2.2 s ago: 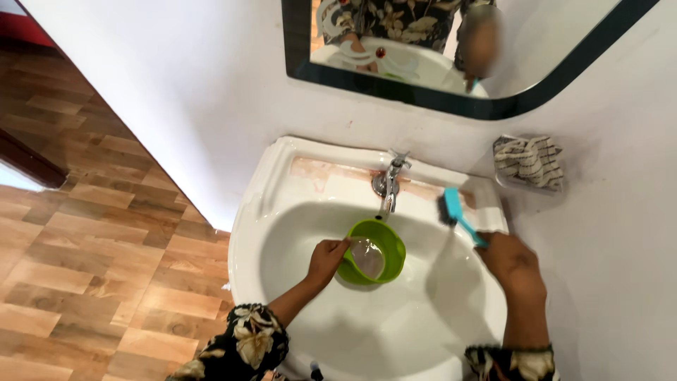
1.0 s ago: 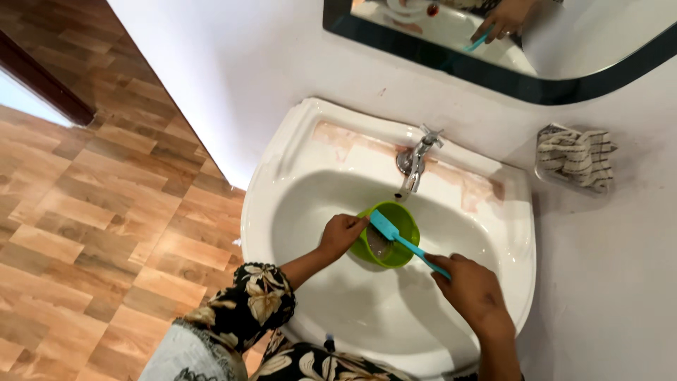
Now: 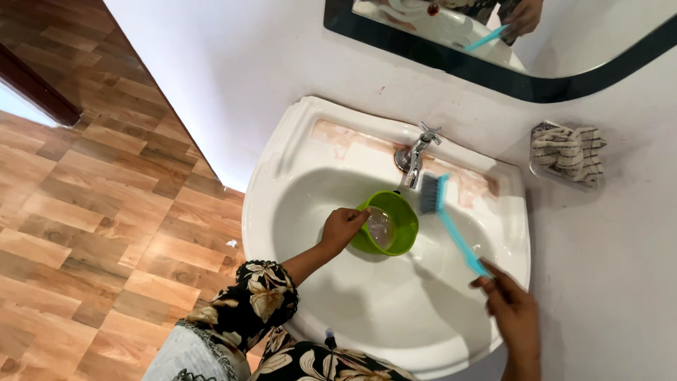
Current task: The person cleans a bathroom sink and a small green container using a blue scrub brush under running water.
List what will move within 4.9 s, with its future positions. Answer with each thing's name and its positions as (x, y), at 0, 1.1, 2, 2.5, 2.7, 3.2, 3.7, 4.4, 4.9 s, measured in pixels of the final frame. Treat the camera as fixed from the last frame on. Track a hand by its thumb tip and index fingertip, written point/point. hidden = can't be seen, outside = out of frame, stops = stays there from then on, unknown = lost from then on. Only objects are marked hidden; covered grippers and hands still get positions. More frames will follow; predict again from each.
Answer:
green plastic mug: (385, 224) (384, 224) (387, 228) (386, 230) (384, 230) (386, 230) (387, 232) stops
blue scrub brush: (453, 230) (510, 212) (520, 203) (502, 189) (497, 199) (486, 207) (466, 179) (488, 199) (483, 204)
left hand: (368, 210)/(357, 231) (366, 212)/(358, 230) (369, 215)/(358, 231) (367, 214)/(354, 235) (367, 217)/(356, 236) (369, 216)/(357, 233) (370, 219)/(362, 234) stops
right hand: (481, 279)/(482, 261) (518, 236)/(527, 221) (526, 222)/(529, 207) (516, 207)/(520, 199) (518, 222)/(518, 210) (506, 225)/(506, 210) (480, 206)/(481, 200) (496, 220)/(507, 219) (492, 229)/(498, 215)

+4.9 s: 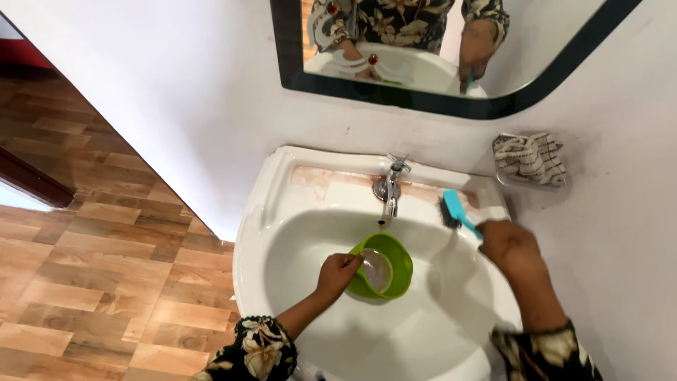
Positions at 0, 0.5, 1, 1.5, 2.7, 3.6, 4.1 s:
green plastic mug: (381, 267) (384, 264) (384, 270) (384, 265) (380, 247) stops
blue scrub brush: (467, 222) (491, 208) (469, 199) (480, 193) (486, 202) (473, 213) (470, 206)
left hand: (362, 256)/(356, 272) (363, 252)/(356, 271) (365, 258)/(354, 278) (364, 254)/(355, 274) (354, 239)/(346, 264) (352, 241)/(340, 263) (353, 243)/(349, 263)
right hand: (479, 246)/(483, 231) (501, 234)/(506, 216) (509, 199)/(519, 217) (523, 190)/(530, 200) (521, 205)/(530, 217) (515, 226)/(523, 229) (501, 226)/(506, 232)

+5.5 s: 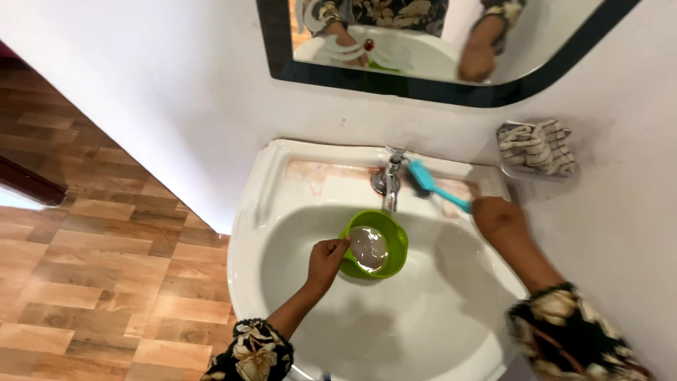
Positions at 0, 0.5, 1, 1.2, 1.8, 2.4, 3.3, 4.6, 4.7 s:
green plastic mug: (374, 244) (373, 244) (373, 247) (372, 248) (371, 246) (369, 243) (377, 264) (364, 254) (365, 257)
blue scrub brush: (441, 193) (481, 216) (478, 209) (480, 208) (439, 200) (480, 223) (392, 279) (421, 294) (423, 275)
left hand: (348, 238)/(338, 262) (347, 237)/(338, 258) (348, 240)/(334, 262) (346, 239)/(335, 262) (344, 238)/(336, 260) (344, 235)/(334, 257) (357, 250)/(355, 260) (345, 244)/(339, 265) (343, 245)/(337, 265)
right hand: (496, 199)/(499, 207) (517, 221)/(526, 238) (520, 216)/(534, 225) (509, 220)/(519, 225) (474, 206)/(485, 223) (510, 238)/(510, 259) (420, 289)/(433, 313) (452, 327)/(451, 354) (440, 320)/(439, 333)

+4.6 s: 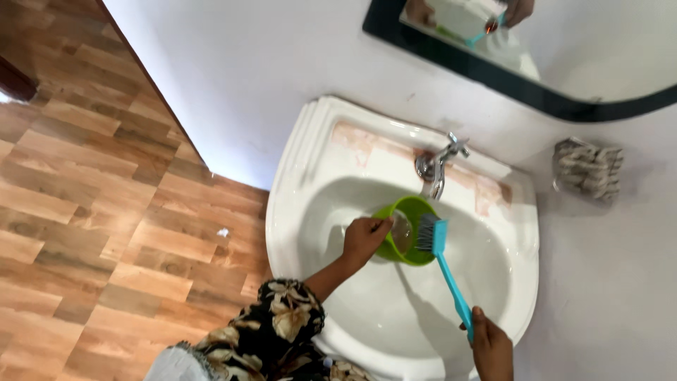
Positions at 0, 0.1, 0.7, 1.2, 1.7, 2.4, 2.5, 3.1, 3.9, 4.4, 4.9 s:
green plastic mug: (407, 230) (408, 233) (395, 241) (381, 258) (390, 253) (398, 248) (398, 246) (397, 247) (397, 249) (396, 241) (399, 243)
blue scrub brush: (446, 273) (457, 257) (369, 164) (354, 164) (359, 167) (484, 181) (482, 176) (479, 192) (464, 221) (460, 202) (467, 207)
left hand: (390, 218)/(377, 236) (389, 218)/(375, 236) (384, 225)/(375, 239) (381, 227)/(371, 246) (381, 232)/(371, 244) (381, 228)/(365, 251) stops
right hand: (477, 307)/(467, 330) (473, 301)/(463, 311) (413, 192)/(399, 169) (389, 200)/(375, 177) (387, 201)/(375, 178) (496, 239)/(496, 202) (487, 231)/(489, 195) (480, 253)/(485, 218) (479, 276)/(475, 237) (481, 257)/(472, 220) (480, 257)/(483, 224)

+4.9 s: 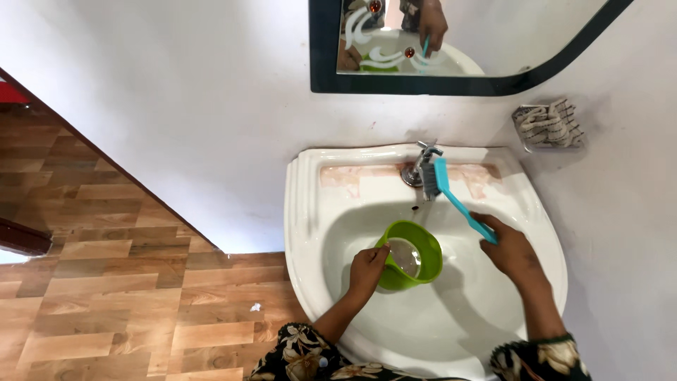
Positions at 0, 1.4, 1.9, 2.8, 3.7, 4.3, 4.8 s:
green plastic mug: (409, 255) (410, 262) (409, 262) (414, 274) (414, 283) (414, 269) (413, 269)
blue scrub brush: (457, 203) (448, 201) (446, 188) (440, 190) (417, 202) (433, 207) (410, 196)
left hand: (386, 243)/(382, 268) (387, 250)/(379, 275) (388, 251)/(381, 276) (402, 260)/(386, 284) (404, 267)/(390, 287) (399, 257)/(386, 281) (397, 257)/(386, 281)
right hand: (485, 243)/(477, 213) (479, 231)/(463, 206) (471, 207)/(456, 194) (453, 235)/(449, 208) (424, 237)/(422, 216) (461, 222)/(448, 209) (413, 228)/(421, 207)

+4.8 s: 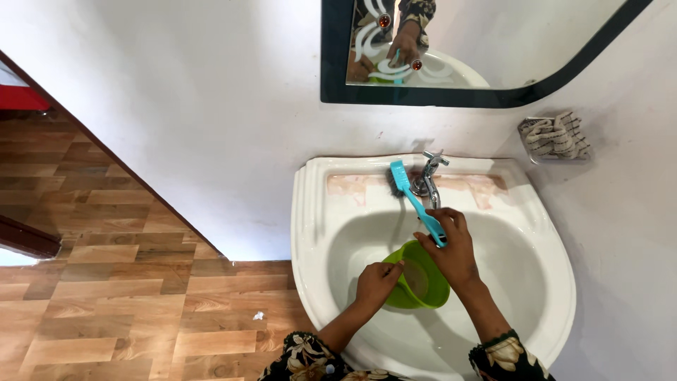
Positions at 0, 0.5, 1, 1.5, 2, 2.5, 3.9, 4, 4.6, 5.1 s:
green plastic mug: (417, 275) (417, 280) (415, 273) (414, 273) (410, 272) (409, 268) (409, 265) (410, 264) (409, 265) (402, 262)
blue scrub brush: (416, 202) (404, 203) (424, 194) (429, 214) (428, 204) (421, 196) (433, 208) (428, 201) (436, 217) (428, 223)
left hand: (402, 263)/(390, 287) (402, 264)/(388, 287) (400, 260)/(389, 283) (399, 260)/(387, 284) (395, 258)/(384, 281) (394, 256)/(383, 280) (393, 256)/(381, 281) stops
right hand: (418, 234)/(427, 213) (416, 233)/(404, 221) (440, 220)/(429, 209) (434, 231)/(424, 221) (441, 220)/(427, 208) (429, 218)/(417, 205) (444, 224)/(429, 212) (445, 225)/(430, 216) (456, 244)/(441, 233) (438, 261)/(429, 244)

